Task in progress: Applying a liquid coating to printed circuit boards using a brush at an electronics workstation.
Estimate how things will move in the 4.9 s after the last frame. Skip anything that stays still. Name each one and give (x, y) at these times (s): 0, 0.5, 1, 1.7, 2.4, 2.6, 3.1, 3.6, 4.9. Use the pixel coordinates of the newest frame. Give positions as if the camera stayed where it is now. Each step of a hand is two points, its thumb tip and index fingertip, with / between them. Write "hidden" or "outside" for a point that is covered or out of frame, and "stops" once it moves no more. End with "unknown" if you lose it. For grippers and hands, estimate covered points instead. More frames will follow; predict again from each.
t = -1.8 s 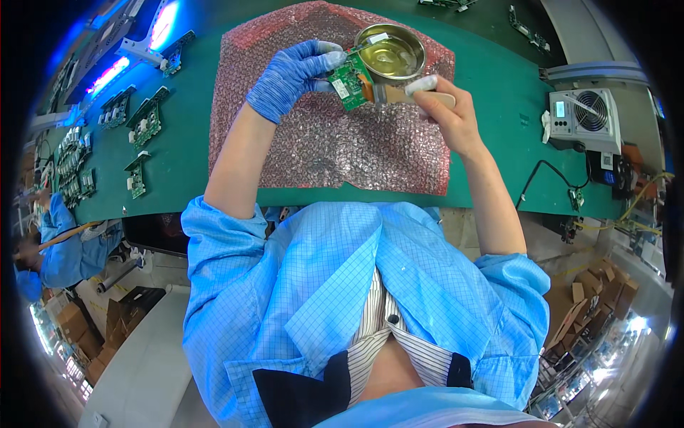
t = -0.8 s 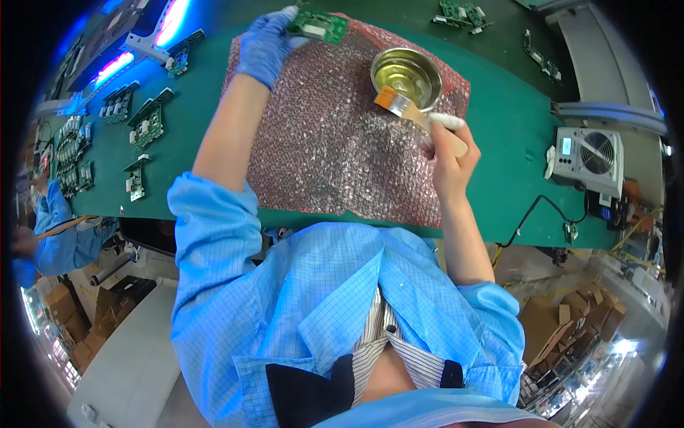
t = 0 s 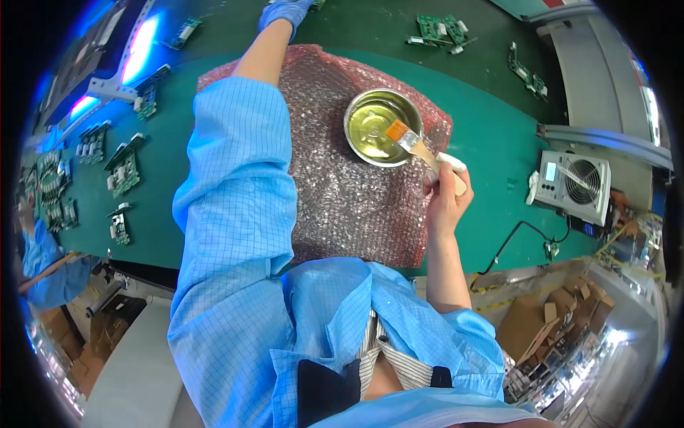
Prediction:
wooden-handled brush with orange bristles: (424, 154) (420, 151) (429, 151) (419, 180) (400, 216) (403, 202) (402, 211) (400, 211) (420, 176)
green circuit board: (315, 4) (303, 12) (314, 4) (348, 147) (346, 159) (352, 159) (347, 157) (346, 152) (223, 35)
left hand: outside/(282, 8) (285, 8)/(274, 17) (294, 21)/(291, 17) (326, 134)/(339, 121) (333, 149)/(341, 132) (338, 151)/(345, 132) (335, 151)/(341, 134) (326, 151)/(334, 130) (219, 37)/(213, 38)
right hand: (447, 165)/(442, 159) (439, 153)/(431, 150) (447, 150)/(440, 149) (441, 197)/(436, 177) (417, 218)/(410, 208) (416, 211)/(411, 198) (413, 217)/(407, 207) (418, 212)/(411, 203) (440, 187)/(436, 181)

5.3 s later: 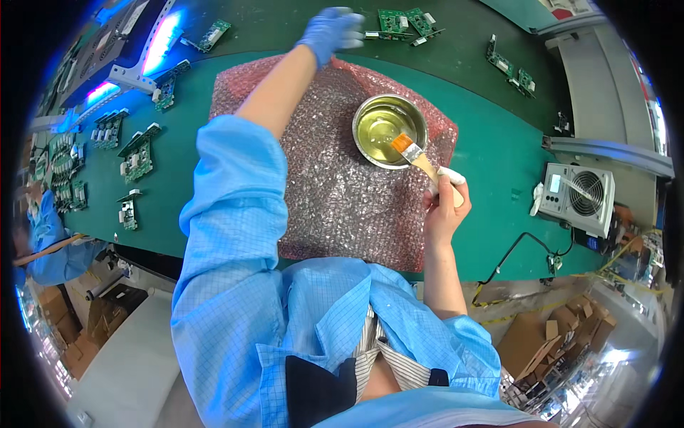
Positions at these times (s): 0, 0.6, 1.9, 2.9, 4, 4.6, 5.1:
wooden-handled brush with orange bristles: (426, 166) (425, 156) (441, 164) (416, 173) (402, 203) (379, 205) (382, 214)
green circuit board: (392, 22) (320, 25) (260, 26) (315, 172) (329, 186) (334, 186) (343, 191)
left hand: (354, 24)/(351, 19) (308, 26)/(297, 22) (236, 27)/(235, 26) (301, 126)/(313, 114) (326, 137)/(332, 126) (331, 137)/(337, 127) (338, 144)/(344, 128)
right hand: (447, 176)/(442, 172) (442, 159)/(436, 157) (457, 165)/(451, 162) (437, 185)/(433, 167) (418, 211)/(413, 196) (386, 209)/(384, 196) (394, 215)/(389, 202)

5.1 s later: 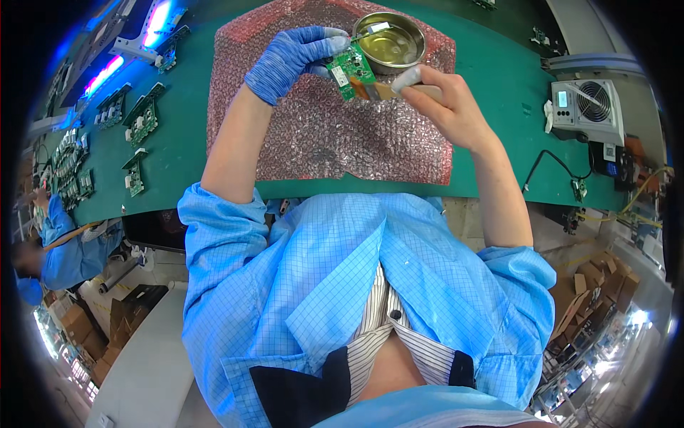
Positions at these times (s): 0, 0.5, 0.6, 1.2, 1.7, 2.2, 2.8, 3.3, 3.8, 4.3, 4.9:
wooden-handled brush with orange bristles: (395, 92) (405, 91) (413, 79) (396, 79) (414, 71) (433, 70) (434, 62) (436, 59) (469, 68) (426, 51) (394, 62)
green circuit board: (352, 71) (352, 61) (352, 55) (346, 38) (314, 4) (193, 7) (193, 7) (193, 7) (193, 7) (193, 7) hidden
green circuit board: outside outside outside outside outside outside outside outside (333, 29) (349, 65) (343, 83)
left hand: (341, 42)/(344, 37) (333, 37)/(335, 31) (331, 36)/(332, 29) (318, 26)/(316, 20) outside outside outside (242, 2)/(247, 3) (302, 23)/(306, 14) (329, 42)/(340, 34) (334, 51)/(344, 46)
right hand: (407, 88)/(400, 81) (424, 89)/(417, 84) (429, 85)/(422, 79) (411, 77)/(405, 76) (433, 75)/(429, 72) (455, 77)/(451, 76) (450, 65)/(447, 65) (453, 59)/(449, 59) (488, 70)/(483, 67) (448, 59)/(439, 48) (414, 61)/(407, 57)

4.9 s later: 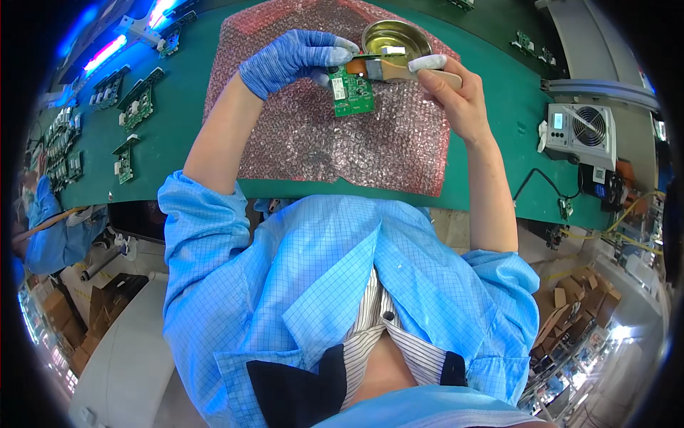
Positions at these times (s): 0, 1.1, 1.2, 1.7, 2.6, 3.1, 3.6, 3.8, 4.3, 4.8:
wooden-handled brush with orange bristles: (402, 73) (412, 74) (404, 83) (395, 98) (383, 86) (392, 95) (409, 86) (431, 84) (444, 84) (450, 79)
green circuit board: (352, 90) (350, 82) (349, 79) (346, 54) (345, 60) (342, 52) (336, 30) (314, 4) outside outside
left hand: (343, 55)/(353, 51) (333, 52)/(341, 46) (331, 51)/(340, 44) (321, 42)/(322, 34) (321, 47)/(321, 40) (315, 43)/(314, 35) (304, 16)/(305, 12) outside outside outside
right hand: (422, 75)/(415, 69) (431, 83)/(421, 76) (428, 87)/(417, 80) (413, 99)/(407, 90) (391, 98)/(388, 89) (409, 95)/(405, 90) (432, 93)/(426, 89) (455, 94)/(450, 90) (466, 93)/(464, 91) (472, 86)/(466, 84)

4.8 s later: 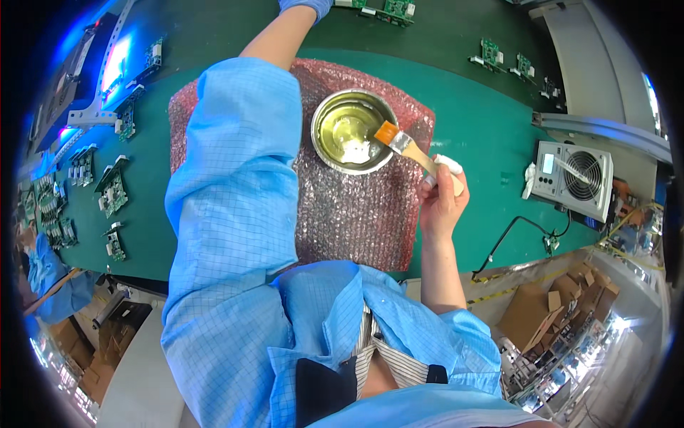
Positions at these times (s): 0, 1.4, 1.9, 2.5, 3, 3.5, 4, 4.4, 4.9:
wooden-handled brush with orange bristles: (419, 156) (383, 189) (368, 202) (340, 213) (342, 222) (365, 215) (358, 211) (355, 210) (377, 187)
green circuit board: (348, 2) (300, 242) (302, 251) (301, 244) (298, 238) (298, 226) (294, 194) (292, 181) (238, 66)
left hand: outside (292, 160)/(309, 139) (292, 169)/(309, 145) (292, 168)/(304, 144) (287, 168)/(298, 145) (278, 166)/(290, 142) (270, 156)/(273, 132) (267, 152)/(269, 129) (207, 58)/(205, 53)
right hand: (444, 166)/(438, 160) (411, 204)/(403, 184) (384, 212)/(380, 198) (352, 224)/(350, 208) (358, 227)/(354, 215) (382, 221)/(375, 205) (381, 215)/(376, 203) (376, 213)/(369, 204) (403, 198)/(396, 192)

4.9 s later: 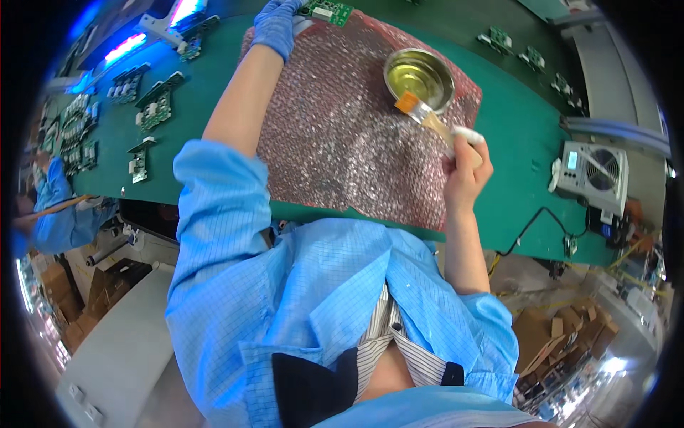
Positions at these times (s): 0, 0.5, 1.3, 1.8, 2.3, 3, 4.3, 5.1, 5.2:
wooden-handled brush with orange bristles: (437, 125) (451, 123) (454, 106) (472, 115) (472, 116) (428, 132) (427, 143) (424, 131) (438, 126)
green circuit board: (326, 12) outside outside outside outside hidden hidden hidden hidden
green circuit board: hidden outside outside (292, 50) (363, 93) (378, 109) (378, 93) (380, 61) (363, 31)
left hand: (296, 1)/outside outside outside (266, 43)/(276, 41) (344, 60)/(355, 58) (376, 73)/(380, 72) (363, 65)/(365, 60) (357, 45)/(354, 42) (334, 10)/(333, 12)
right hand: (460, 137)/(454, 132) (476, 132)/(470, 128) (474, 107)/(467, 108) (493, 118)/(486, 117) (495, 129)/(487, 119) (445, 139)/(439, 133) (447, 147)/(440, 141) (444, 137)/(438, 134) (459, 137)/(453, 132)

